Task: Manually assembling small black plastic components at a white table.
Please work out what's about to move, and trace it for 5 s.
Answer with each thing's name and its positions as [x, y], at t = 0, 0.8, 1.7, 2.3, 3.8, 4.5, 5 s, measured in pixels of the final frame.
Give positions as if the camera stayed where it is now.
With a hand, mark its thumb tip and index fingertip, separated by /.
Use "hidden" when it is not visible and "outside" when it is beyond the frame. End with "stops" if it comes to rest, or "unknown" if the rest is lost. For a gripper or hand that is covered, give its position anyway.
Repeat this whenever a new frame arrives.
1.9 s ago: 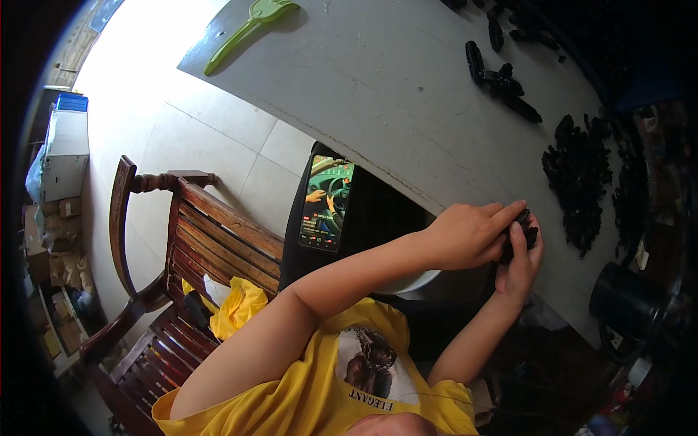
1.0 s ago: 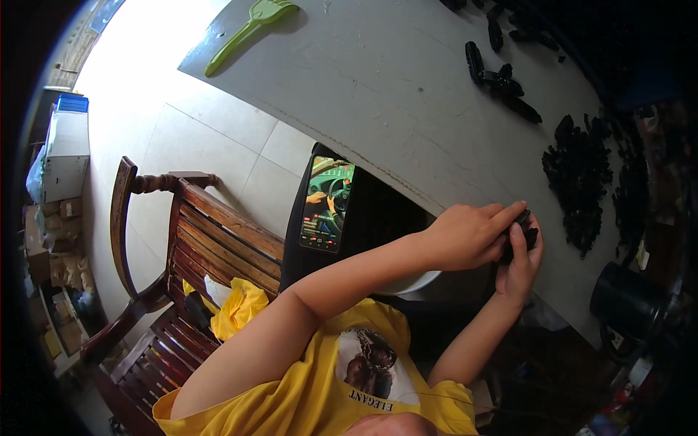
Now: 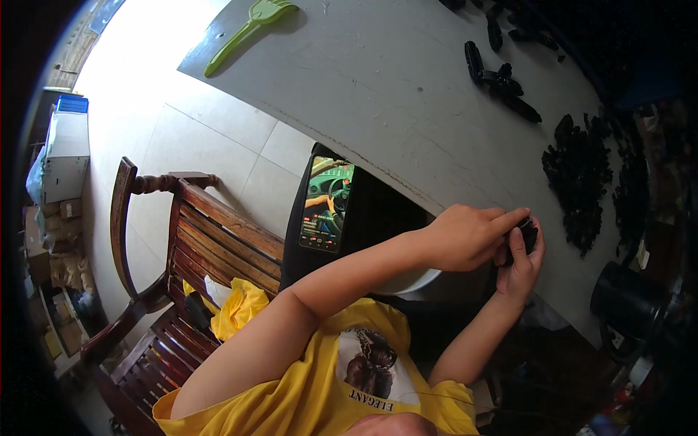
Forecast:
black oblong plastic shell: [516, 232] [545, 274] [541, 266] [545, 255] [519, 253] [507, 268] [497, 272]
black oblong plastic shell: [522, 109] [523, 109] [509, 237] [512, 237] [495, 202] [494, 230] [478, 237]
small black plastic clip: hidden hidden [547, 244] [541, 239] [502, 229] hidden hidden
left hand: [495, 243]/[524, 205] [520, 109]/[537, 86] [497, 252]/[515, 219] [501, 249]/[518, 222] [492, 194]/[497, 180] [476, 255]/[505, 201] [460, 263]/[485, 210]
right hand: [516, 226]/[518, 216] [571, 263]/[558, 258] [546, 257]/[548, 243] [538, 238]/[544, 247] [500, 232]/[499, 227] [485, 249]/[488, 245] [478, 254]/[483, 256]

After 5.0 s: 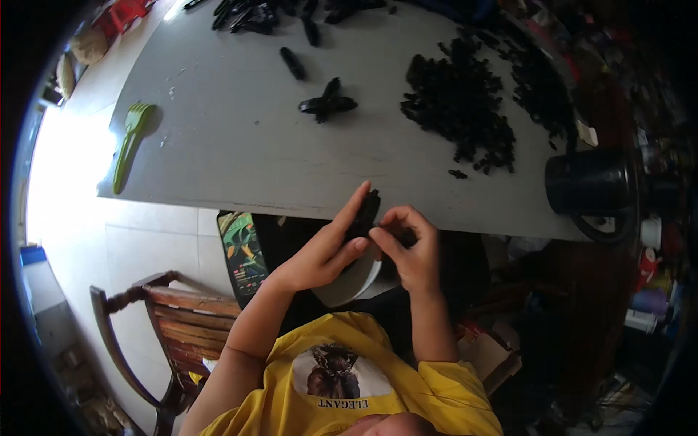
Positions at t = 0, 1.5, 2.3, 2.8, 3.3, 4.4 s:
black oblong plastic shell: [328, 105] [348, 113] [387, 181] [405, 204] [471, 165] [440, 192]
black oblong plastic shell: [329, 96] [329, 96] [329, 96] [329, 96] [338, 103] [407, 166]
small black plastic clip: [458, 173] [440, 182] [395, 212] hidden hidden hidden
left hand: [363, 246]/[362, 187] [339, 128]/[338, 102] [375, 187]/[384, 160] [388, 234]/[408, 183] [334, 114]/[337, 82] [398, 183]/[398, 136]
right hand: [374, 229]/[382, 228] [436, 187]/[439, 186] [390, 216]/[392, 205] [401, 210]/[405, 200] [471, 160]/[475, 154] [414, 184]/[417, 181]

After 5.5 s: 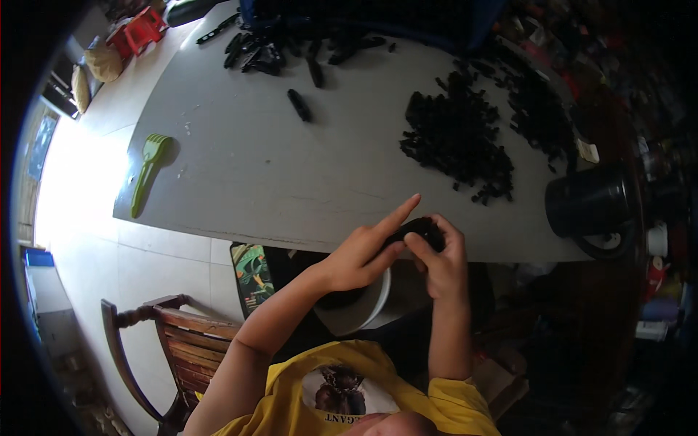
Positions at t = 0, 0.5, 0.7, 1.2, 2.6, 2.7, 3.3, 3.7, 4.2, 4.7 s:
black oblong plastic shell: [412, 232] [475, 200] hidden hidden hidden hidden hidden hidden hidden hidden
black oblong plastic shell: [299, 106] [296, 110] [322, 124] [368, 190] hidden hidden hidden hidden hidden hidden
black oblong plastic shell: [315, 72] [315, 72] [315, 72] [315, 72] [315, 72] [315, 72] [301, 92] [354, 161] [393, 204] [409, 112]
small black plastic clip: hidden hidden hidden [461, 219] [461, 219] [461, 219] [449, 213] [399, 208] hidden hidden
small black plastic clip: hidden hidden [453, 191] [421, 181] hidden hidden hidden hidden hidden hidden
left hand: [400, 248]/[412, 201] [289, 120]/[306, 95] [316, 136]/[319, 120] [366, 187]/[377, 172] [347, 174]/[356, 160] [329, 107]/[332, 91] [300, 99]/[304, 78] [347, 170]/[353, 147] [376, 225]/[388, 179] [302, 96]/[307, 72]
right hand: [407, 235]/[414, 229] [458, 185]/[463, 186] [455, 191]/[456, 181] [441, 181]/[443, 176] [365, 276]/[371, 255] [380, 265]/[385, 255] [440, 219]/[444, 222] [391, 214]/[391, 208] [388, 208]/[392, 210] [403, 105]/[396, 100]

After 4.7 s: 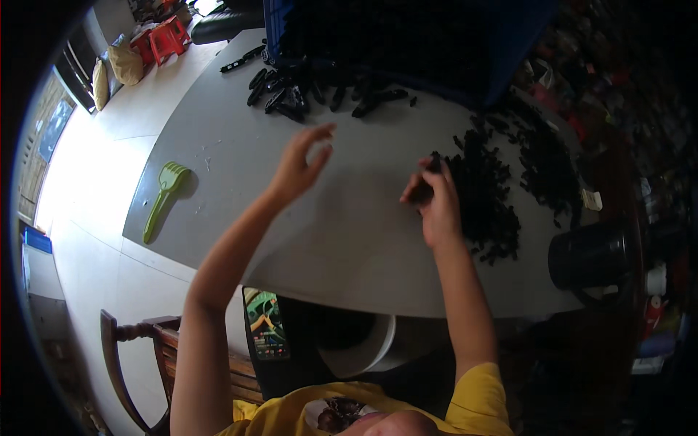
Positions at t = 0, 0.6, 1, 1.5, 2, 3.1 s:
bunch of black plastic shells: [282, 90] [310, 96] [335, 114] [348, 176] [366, 220] [354, 214]
left hand: [324, 151]/[331, 127] [324, 86]/[313, 66] [341, 108]/[339, 87] [350, 173]/[355, 149] [352, 209]/[369, 185] [356, 308]/[356, 291]
right hand: [421, 171]/[415, 163] [351, 89]/[360, 74] [358, 103]/[360, 85] [369, 173]/[381, 150] [468, 237]/[482, 215] [419, 295]/[418, 286]

